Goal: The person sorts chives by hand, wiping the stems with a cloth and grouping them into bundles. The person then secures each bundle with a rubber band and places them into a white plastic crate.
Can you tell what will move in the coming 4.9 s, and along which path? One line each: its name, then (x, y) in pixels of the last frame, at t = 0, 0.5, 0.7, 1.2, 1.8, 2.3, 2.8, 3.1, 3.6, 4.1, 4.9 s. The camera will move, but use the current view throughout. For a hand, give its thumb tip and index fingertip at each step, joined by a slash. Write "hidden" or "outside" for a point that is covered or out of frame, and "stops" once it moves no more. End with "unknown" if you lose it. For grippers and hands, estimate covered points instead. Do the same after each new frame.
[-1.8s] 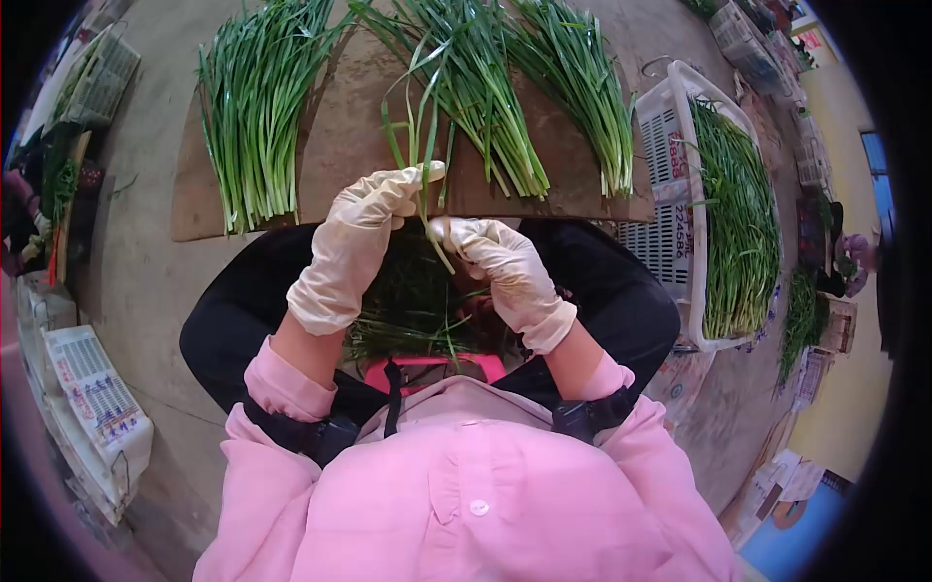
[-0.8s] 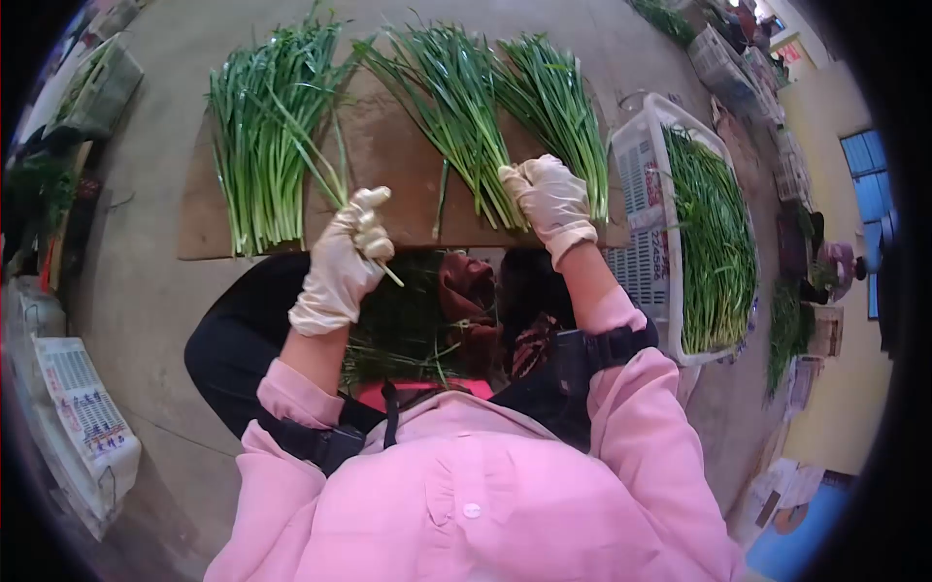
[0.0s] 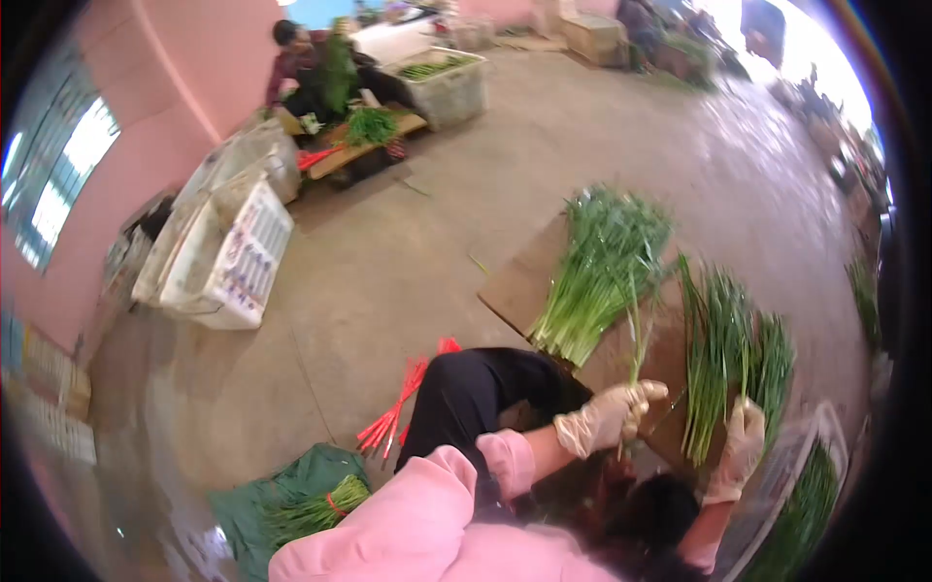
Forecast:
few chive stalks: (638, 349) (641, 386) (641, 386) (635, 385) (621, 398) (617, 389) (622, 392) (630, 387) (630, 366) (581, 205) hidden
left hand: (653, 387)/(662, 392) (648, 385)/(657, 397) (643, 395)/(653, 399) (635, 405)/(646, 406) (621, 423)/(632, 418) (617, 402)/(627, 397) (619, 419)/(629, 413) (629, 421)/(631, 422) (640, 404)/(629, 409) (584, 249)/(582, 247) (578, 263)/(574, 244)
right hand: (741, 405)/(738, 399) (651, 447)/(650, 440) (641, 452)/(646, 444) (633, 451)/(623, 458) (632, 423)/(645, 404) (622, 494)/(621, 495) (608, 460)/(596, 453) (606, 448)/(591, 463) (605, 467)/(604, 476) (620, 471)/(619, 475) (686, 413)/(736, 396)

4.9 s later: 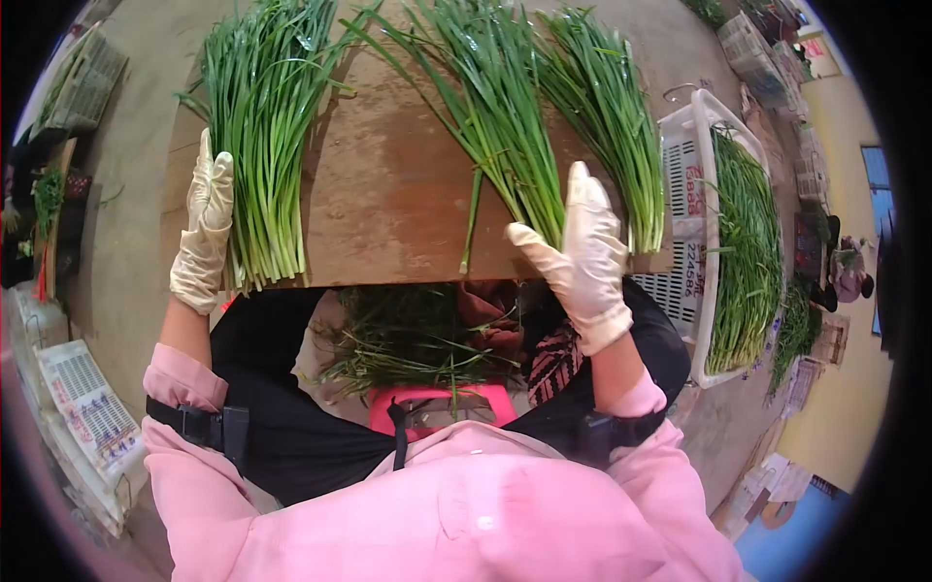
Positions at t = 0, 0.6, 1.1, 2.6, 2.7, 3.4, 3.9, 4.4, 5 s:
bunch of green chives: (498, 116) (475, 145) (427, 198) (439, 216) (439, 211) (539, 203) (558, 194) (556, 211) (677, 205)
left hand: (223, 156)/(216, 130) (397, 290)/(403, 266) (466, 356)/(487, 325) (405, 358)/(463, 345) (447, 372)/(463, 354) (484, 406)/(481, 368) (494, 382)/(493, 360) (454, 388)/(467, 363) (382, 373)/(383, 374)
right hand: (517, 230)/(590, 167) (483, 290)/(486, 265) (509, 357)/(523, 300) (578, 278)/(588, 248) (540, 324)/(556, 274) (560, 270)/(546, 229) (585, 268)/(570, 215) (618, 239)/(592, 215) (747, 220)/(737, 183)

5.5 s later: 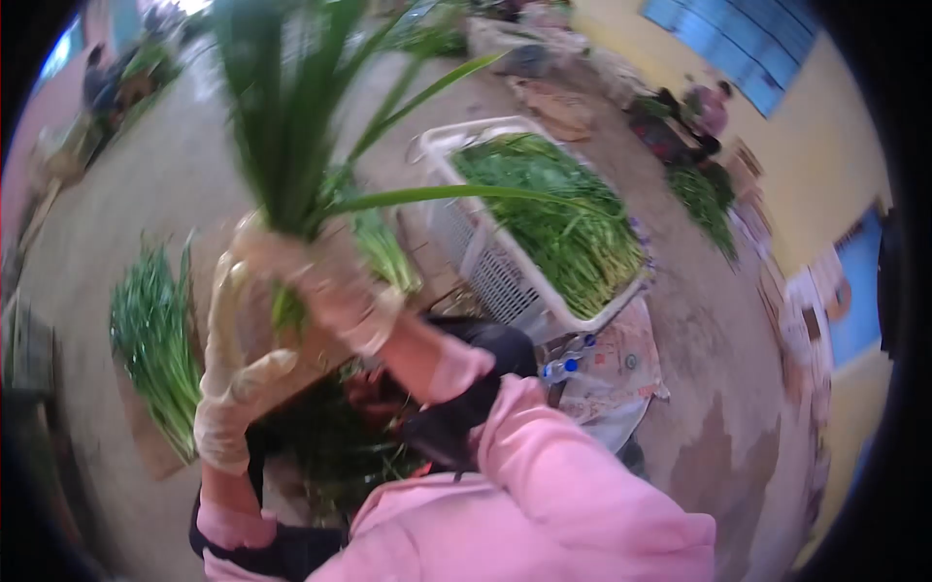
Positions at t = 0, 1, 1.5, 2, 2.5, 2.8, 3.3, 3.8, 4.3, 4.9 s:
bunch of green chives: (288, 175) (206, 276) (169, 336) (199, 413) (209, 421) (224, 434) (199, 442) (205, 457) (196, 463) (219, 466)
left hand: (286, 362)/(242, 267) (269, 338)/(258, 311) (257, 407)/(249, 374) (173, 390)/(182, 354) (161, 405)/(171, 367) (166, 440)/(172, 393) (162, 448)/(155, 418) (180, 457)/(174, 434) (157, 482)/(151, 455) (178, 468)/(172, 441)
right hand: (257, 250)/(249, 230) (211, 323)/(219, 232) (196, 420)/(150, 343) (290, 423)/(281, 416) (301, 445)/(272, 405) (303, 426)/(283, 406) (328, 345)/(313, 343) (298, 397)/(296, 390) (303, 394)/(296, 390) (276, 401)/(267, 394)

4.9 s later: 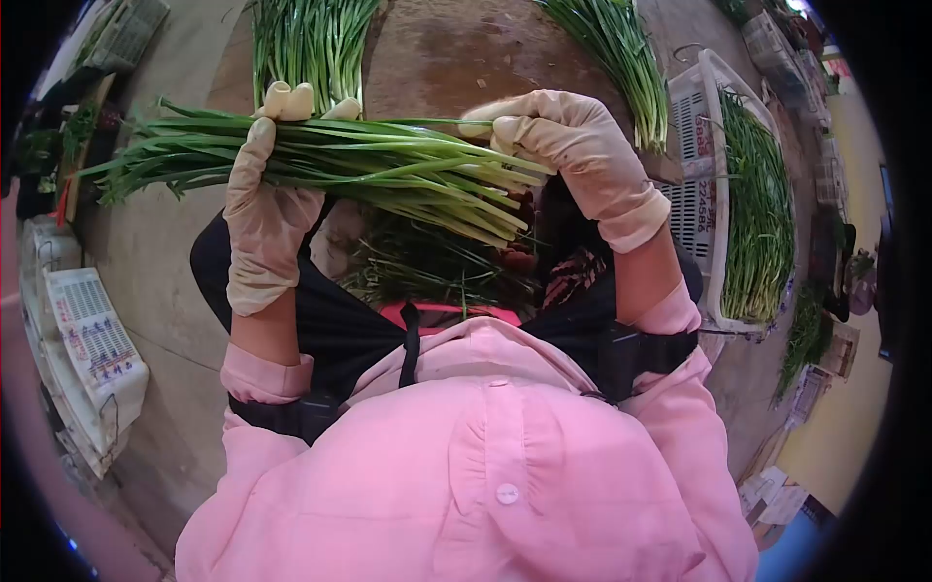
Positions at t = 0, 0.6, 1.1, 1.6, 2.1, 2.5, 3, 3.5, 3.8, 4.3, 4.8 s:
bunch of green chives: (320, 157) (247, 130) (297, 131) (311, 123) (255, 117) (300, 103) (308, 108) (330, 106) (328, 98) (236, 63) outside
left hand: (252, 130)/(274, 88) (177, 126)/(186, 93) (206, 125)/(227, 94) (228, 119)/(242, 89) (171, 139)/(175, 109) (202, 113)/(216, 79) (228, 112)/(240, 79) (265, 96)/(276, 68) (257, 89)/(267, 65) (240, 19)/outside outside
right hand: (505, 121)/(485, 107) (537, 187)/(535, 197) (501, 139)/(497, 147) (509, 145)/(491, 151) (616, 177)/(607, 174) (497, 104)/(455, 121) (503, 108)/(459, 132) (477, 122)/(451, 156) (387, 289)/(402, 313) (493, 142)/(530, 35) (465, 129)/(482, 36)

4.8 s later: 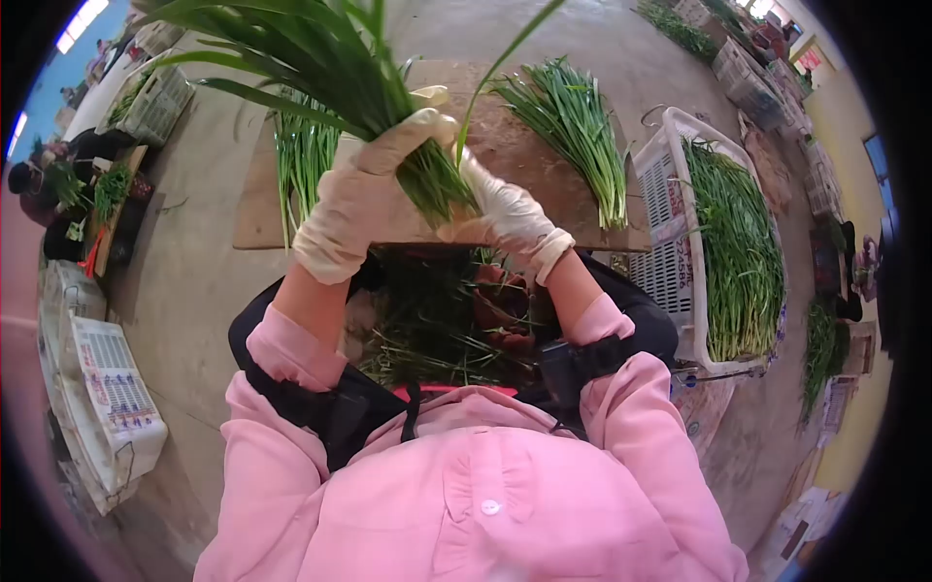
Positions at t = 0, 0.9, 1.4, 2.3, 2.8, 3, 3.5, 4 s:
bunch of green chives: (371, 102) (469, 180) (434, 209) (428, 42) (453, 186) (456, 185) (394, 152) (233, 163)
left hand: (434, 130)/(444, 108) (516, 239)/(523, 242) (472, 232)/(491, 219) (463, 173)/(477, 138) (477, 204)/(499, 204) (470, 211)/(484, 221) (437, 192)/(426, 188) (251, 162)/(251, 171)
right hand: (445, 237)/(454, 157) (524, 264)/(527, 260) (488, 322)/(509, 256) (407, 112)/(417, 83) (461, 268)/(447, 280) (477, 274)/(464, 287) (451, 286)/(446, 270) (434, 217)/(431, 199)

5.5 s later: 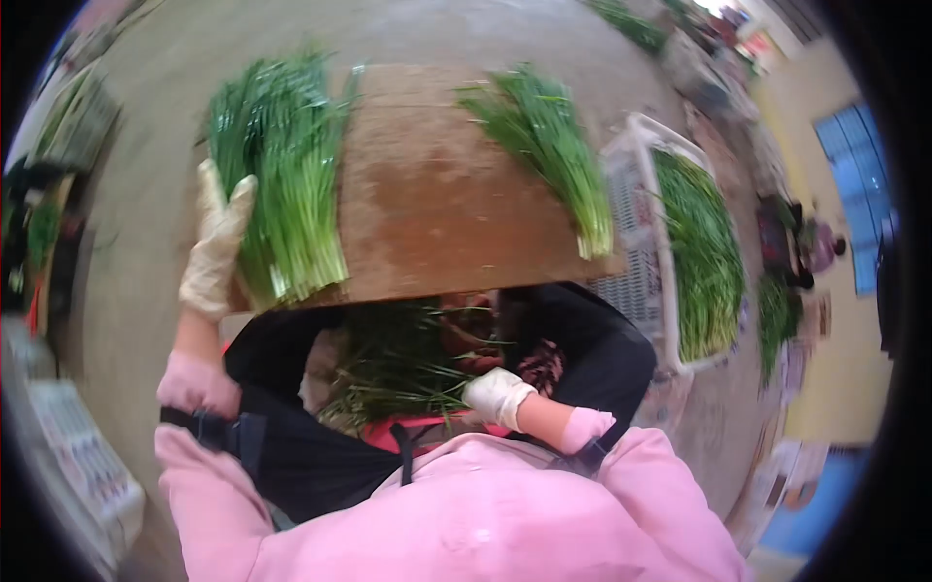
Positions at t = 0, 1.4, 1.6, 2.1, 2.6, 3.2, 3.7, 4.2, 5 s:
bunch of green chives: (553, 145) (437, 255) (508, 177) (457, 79) (301, 87) (318, 236) (315, 236) (317, 238) (365, 121)
left hand: (250, 182)/(208, 163) (501, 333)/(505, 312) (534, 324)/(533, 283) (592, 229)/(564, 109) (439, 128)/(437, 80) (235, 204)/(255, 157) (216, 263)/(225, 231) (211, 268)/(227, 239) (340, 90)/(347, 92)
right hand: (480, 412)/(483, 409) (542, 307)/(517, 278) (610, 168)/(576, 139) (566, 150)/(538, 85) (650, 192)/(636, 37) (523, 332)/(514, 264) (622, 271)/(606, 250) (569, 300)/(600, 250) (444, 219)/(498, 155)

